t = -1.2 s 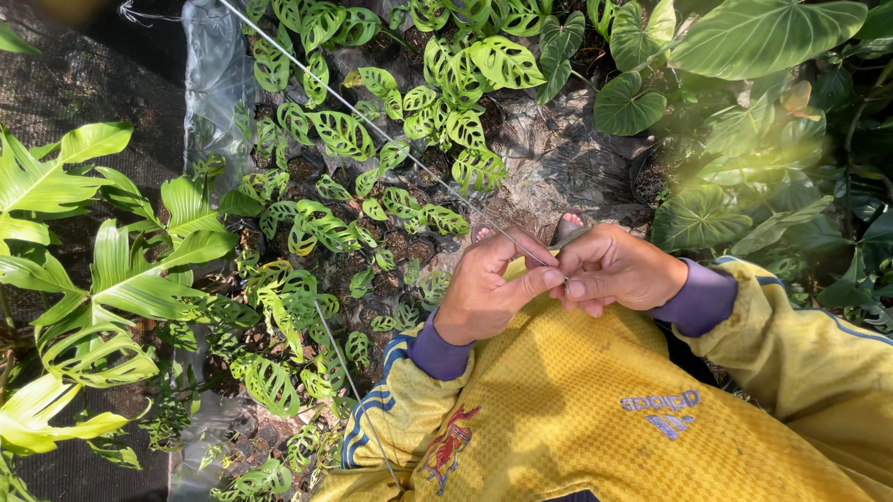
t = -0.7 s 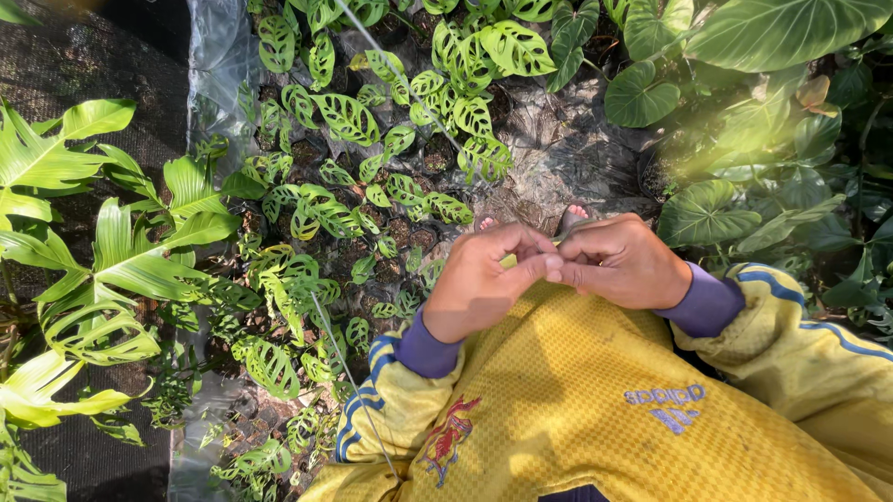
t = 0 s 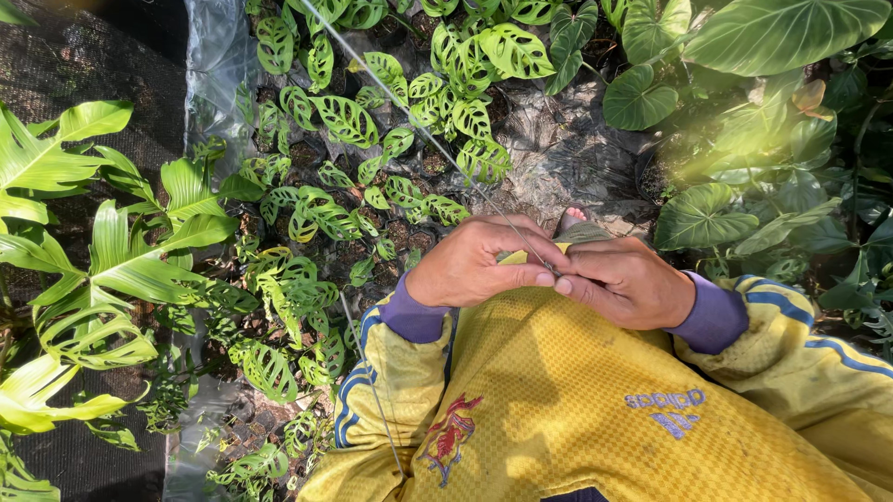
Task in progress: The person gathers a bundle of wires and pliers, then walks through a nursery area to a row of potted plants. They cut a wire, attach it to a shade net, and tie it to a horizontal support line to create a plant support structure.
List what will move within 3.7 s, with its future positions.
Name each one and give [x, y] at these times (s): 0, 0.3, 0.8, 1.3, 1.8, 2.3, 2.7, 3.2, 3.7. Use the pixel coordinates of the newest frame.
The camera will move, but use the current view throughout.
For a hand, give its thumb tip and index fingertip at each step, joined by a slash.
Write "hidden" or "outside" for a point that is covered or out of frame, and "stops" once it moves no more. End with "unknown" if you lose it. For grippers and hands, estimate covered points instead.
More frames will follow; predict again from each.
thin gray metal wire: [430, 138] [438, 108] [504, 34] [640, 79] [570, 59] [572, 55] [579, 69] [593, 101] [537, 87]
left hand: [546, 279]/[559, 260] [576, 248]/[578, 234] [633, 216]/[633, 207] [622, 203]/[630, 180] [578, 179]/[584, 164] [579, 170]/[579, 156] [574, 170]/[576, 160] [582, 190]/[586, 184] [572, 191]/[583, 175]
right hand: [561, 286]/[551, 270] [581, 258]/[580, 247] [631, 221]/[632, 217] [629, 206]/[641, 191] [589, 180]/[598, 160] [560, 167]/[569, 147] [572, 171]/[571, 153] [581, 193]/[573, 170] [579, 191]/[560, 170]

